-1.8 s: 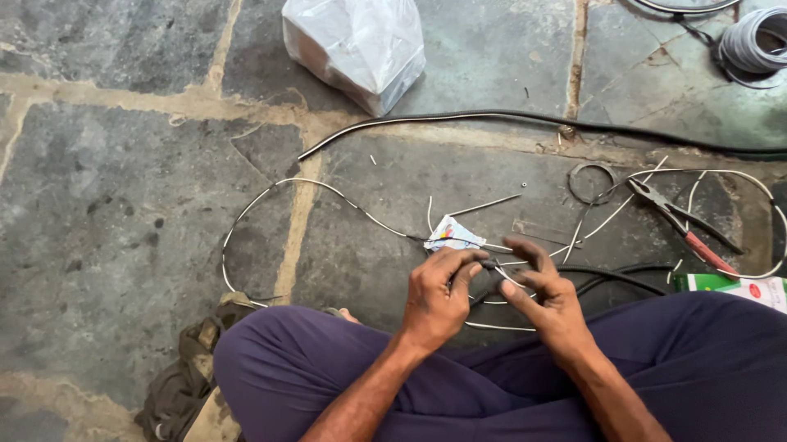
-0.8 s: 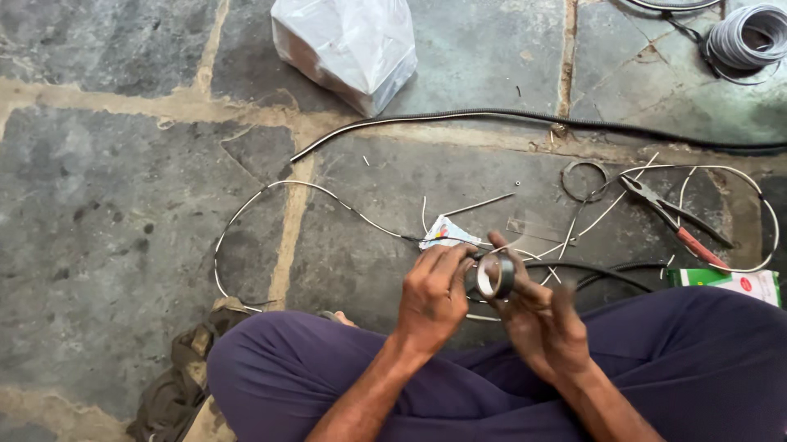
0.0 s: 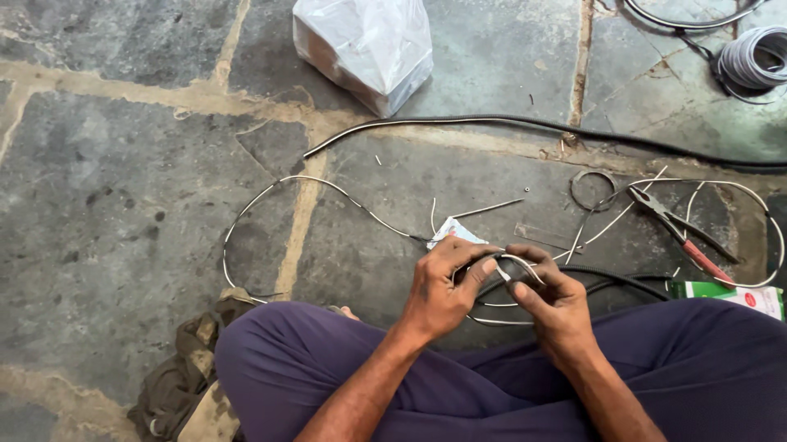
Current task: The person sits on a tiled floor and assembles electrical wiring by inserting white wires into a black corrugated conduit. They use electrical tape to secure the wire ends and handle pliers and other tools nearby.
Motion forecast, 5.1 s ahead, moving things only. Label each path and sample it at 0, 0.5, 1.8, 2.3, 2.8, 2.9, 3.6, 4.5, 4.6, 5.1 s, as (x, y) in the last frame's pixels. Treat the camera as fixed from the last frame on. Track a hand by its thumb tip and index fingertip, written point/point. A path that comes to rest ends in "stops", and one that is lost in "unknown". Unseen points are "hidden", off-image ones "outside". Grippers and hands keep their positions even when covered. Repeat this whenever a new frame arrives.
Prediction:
black electrical tape roll: (512, 270) (529, 262) (509, 286) (498, 263) (523, 225) (524, 231) (529, 290) stops
black corrugated conduit: (609, 276) (625, 288) (610, 288) (590, 291) (612, 245) (607, 260) (611, 265) (550, 207) (545, 202) (509, 208)
white wire with black tape bands: (334, 187) (336, 181) (334, 190) (335, 187) (335, 181) (337, 194) (368, 199) (375, 210) stops
left hand: (485, 264)/(489, 247) (494, 287)/(498, 271) (478, 268)/(479, 254) (470, 269)/(476, 258) (420, 229)/(425, 224) (418, 232)/(423, 226) (437, 349)/(452, 305) (474, 396)/(470, 382) (470, 404)/(466, 390) (457, 432)/(452, 405)
right hand: (515, 290)/(512, 279) (557, 274)/(516, 256) (516, 318)/(496, 274) (484, 264)/(476, 268) (507, 240)/(519, 224) (493, 252)/(503, 231) (483, 346)/(478, 329) (489, 378)/(490, 361) (488, 377)/(492, 360) (477, 367)/(472, 350)

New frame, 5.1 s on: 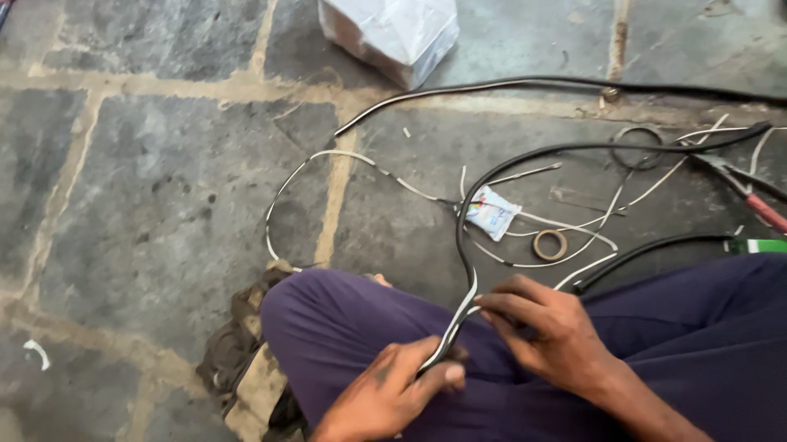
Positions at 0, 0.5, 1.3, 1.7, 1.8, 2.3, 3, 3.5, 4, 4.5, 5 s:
black corrugated conduit: (516, 160) (512, 151) (425, 147) (418, 176) (409, 172) (442, 204) (426, 208) (418, 203) (420, 198) (417, 212) (405, 199)
white wire with black tape bands: (384, 171) (380, 168) (378, 169) (381, 167) (378, 168) (378, 170) (370, 173) (373, 177) (373, 179) (361, 179) (364, 178)
flat metal blade: (585, 200) (585, 200) (585, 200) (585, 200) (585, 200) (585, 200) (585, 200) (585, 200) (557, 191) (569, 213) (442, 338)
left hand: (462, 375)/(463, 353) (458, 351)/(459, 333) (443, 347)/(443, 337) (431, 387)/(430, 372) (425, 384)/(418, 356) (438, 403)/(428, 391) (437, 393)/(422, 374) (426, 392)/(422, 386) (404, 377)/(399, 371) (383, 364)/(393, 368) (406, 382)/(399, 360)
right hand: (489, 320)/(482, 302) (482, 330)/(481, 315) (467, 331)/(460, 312) (462, 348)/(441, 326) (463, 353)/(438, 325) (451, 353)/(461, 346) (445, 353)/(452, 347) (431, 366)/(449, 360) (555, 195)/(565, 180) (564, 223)/(573, 201) (479, 330)/(454, 313)

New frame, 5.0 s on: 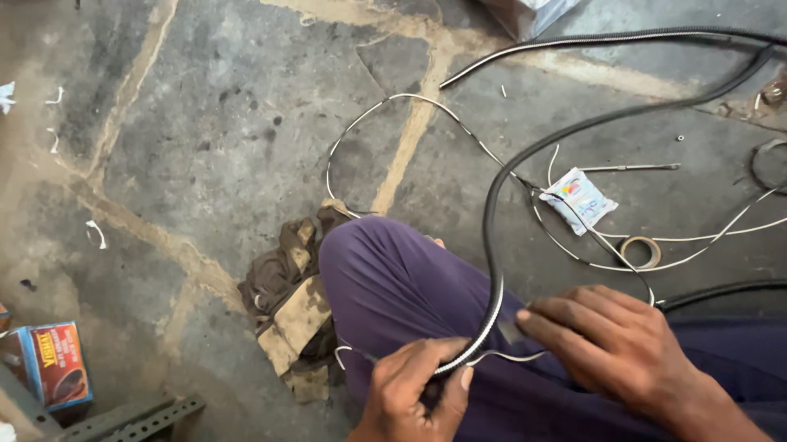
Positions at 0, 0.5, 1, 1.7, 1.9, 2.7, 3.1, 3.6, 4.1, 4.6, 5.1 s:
black corrugated conduit: (510, 167) (520, 170) (528, 192) (542, 223) (536, 228) (554, 239) (544, 228) (501, 232) (501, 230) (511, 244) (531, 254)
white wire with black tape bands: (467, 131) (472, 134) (478, 142) (475, 133) (477, 134) (471, 139) (478, 137) (480, 146) stops
flat metal blade: (513, 330) (498, 369) (490, 369) (474, 359) (473, 360) (468, 362) (472, 365) (477, 368) (495, 368) (513, 369) hidden
left hand: (464, 366)/(462, 341) (474, 374)/(473, 345) (475, 363)/(480, 341) (465, 377)/(447, 356) (456, 370)/(439, 350) (453, 371)/(451, 361) (460, 386)/(455, 378) (462, 373)/(455, 360) (455, 369)/(452, 357) (462, 370)/(449, 324) (467, 361)/(467, 335)
right hand: (558, 333)/(535, 309) (536, 375)/(516, 350) (535, 389)/(507, 346) (511, 380)/(491, 346) (502, 380)/(482, 347) (507, 385)/(484, 351) (554, 341)/(523, 302) (520, 397)/(494, 356) (498, 379)/(499, 351) (484, 384)/(489, 358) (489, 357)/(499, 355)

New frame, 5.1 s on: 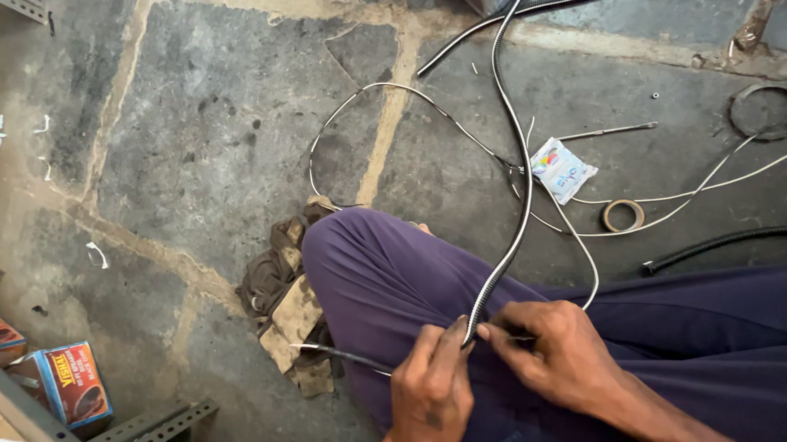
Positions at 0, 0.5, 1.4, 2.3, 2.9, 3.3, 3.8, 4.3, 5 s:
black corrugated conduit: (523, 227) (533, 243) (517, 234) (470, 251) (506, 243) (512, 240) (503, 249) (486, 253) (466, 271)
left hand: (465, 343)/(461, 317) (480, 347)/(489, 330) (462, 322)/(453, 303) (471, 343)/(466, 338) (478, 323)/(471, 323) (466, 324)/(462, 326) (481, 320)/(482, 319) (488, 325)/(478, 298) (513, 339)/(500, 338)
right hand: (487, 337)/(499, 333) (503, 350)/(505, 331) (507, 336)/(508, 325) (490, 342)/(490, 324) (510, 323)/(511, 298) (502, 329)/(487, 301) (497, 323)/(485, 298) (499, 308)/(514, 308) (495, 289)/(496, 295)

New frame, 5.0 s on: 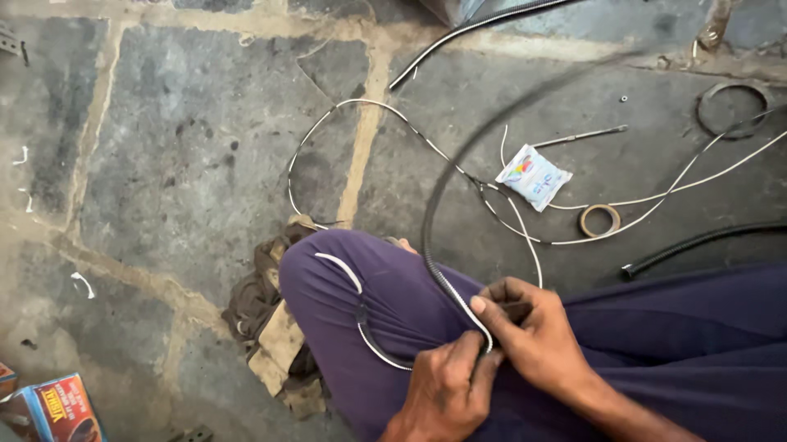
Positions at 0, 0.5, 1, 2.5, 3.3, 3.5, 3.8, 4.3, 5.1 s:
black corrugated conduit: (443, 280) (477, 274) (459, 277) (465, 294) (469, 303) (474, 307) (470, 295) (470, 317) (478, 318)
white wire with black tape bands: (424, 138) (426, 137) (424, 133) (428, 139) (424, 138) (426, 138) (417, 145) (424, 143) (418, 154)
left hand: (494, 346)/(481, 345) (472, 331)/(470, 317) (457, 327)/(465, 321) (482, 343)/(473, 322) (480, 346)/(477, 323) (477, 341)/(467, 309) (478, 319)/(470, 299) (474, 339)/(464, 312) (486, 342)/(471, 330)
right hand: (473, 297)/(474, 301) (488, 315)/(496, 305) (482, 314)/(476, 295) (482, 299)/(497, 295) (482, 304)/(497, 295) (486, 307)/(487, 292) (496, 303)/(502, 290) (480, 305)/(492, 290) (486, 303)/(500, 299)

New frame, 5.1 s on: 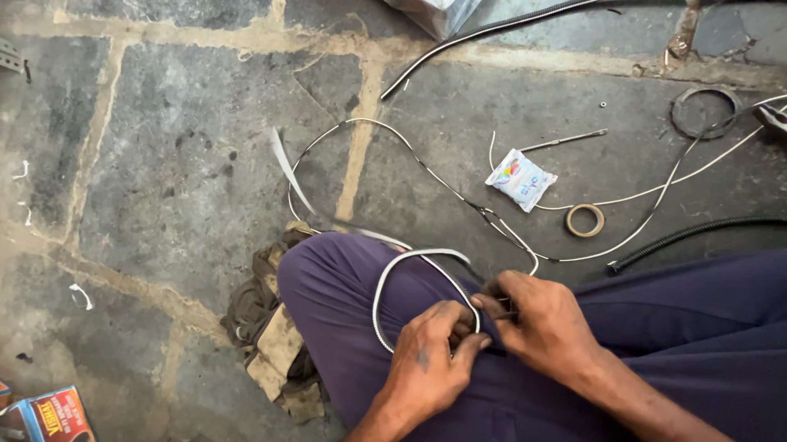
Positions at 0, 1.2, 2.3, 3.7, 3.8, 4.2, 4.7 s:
black corrugated conduit: (475, 317) (467, 308) (425, 336) (436, 293) (431, 289) (455, 290) (476, 305)
white wire with black tape bands: (419, 162) (434, 170) (437, 196) (479, 196) (486, 195) (489, 193) (489, 206)
left hand: (482, 340)/(468, 328) (469, 326)/(456, 309) (436, 355)/(421, 321) (439, 297)/(421, 291) (441, 297)/(425, 282) (446, 306)/(454, 302) (477, 325)/(470, 312)
right hand: (482, 303)/(496, 300) (489, 299)/(500, 279) (503, 320)/(499, 298) (501, 300)/(500, 284) (506, 299)/(499, 279) (494, 280)/(497, 269) (481, 278)/(491, 274)

